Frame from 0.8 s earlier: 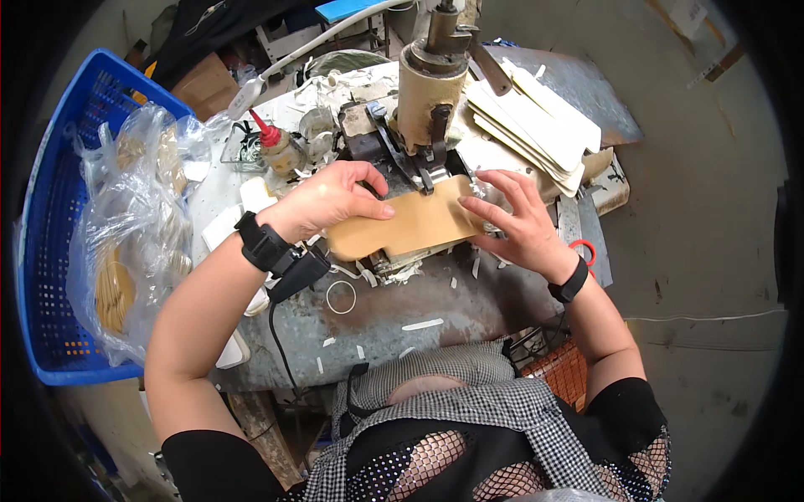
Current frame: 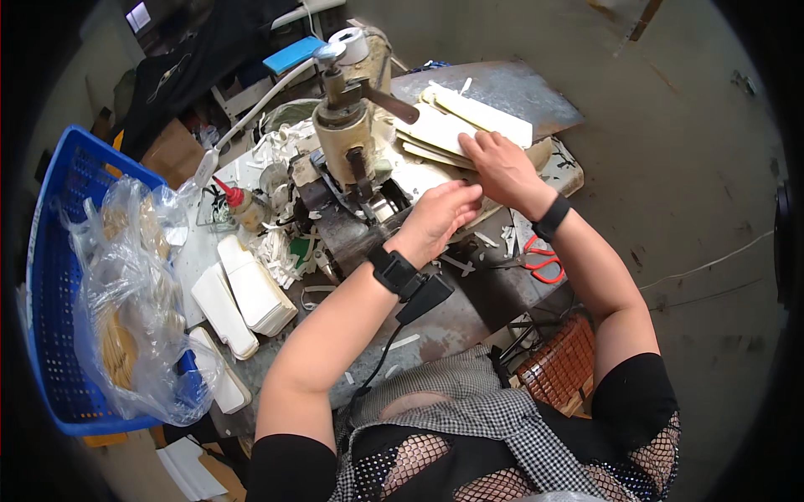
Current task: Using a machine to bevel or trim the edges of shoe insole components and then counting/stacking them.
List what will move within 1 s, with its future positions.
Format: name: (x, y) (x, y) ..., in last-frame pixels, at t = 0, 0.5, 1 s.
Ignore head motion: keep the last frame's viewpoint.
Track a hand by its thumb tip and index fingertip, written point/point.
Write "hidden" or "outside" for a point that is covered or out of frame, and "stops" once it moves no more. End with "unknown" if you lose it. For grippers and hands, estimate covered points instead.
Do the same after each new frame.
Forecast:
stack of cream insole pieces: (446, 137) (459, 226) (482, 206)
left hand: (474, 187)/(477, 186) (474, 207)/(474, 192) (528, 214)/(500, 169)
right hand: (481, 167)/(468, 142) (509, 256)/(513, 222) (521, 209)/(509, 203)

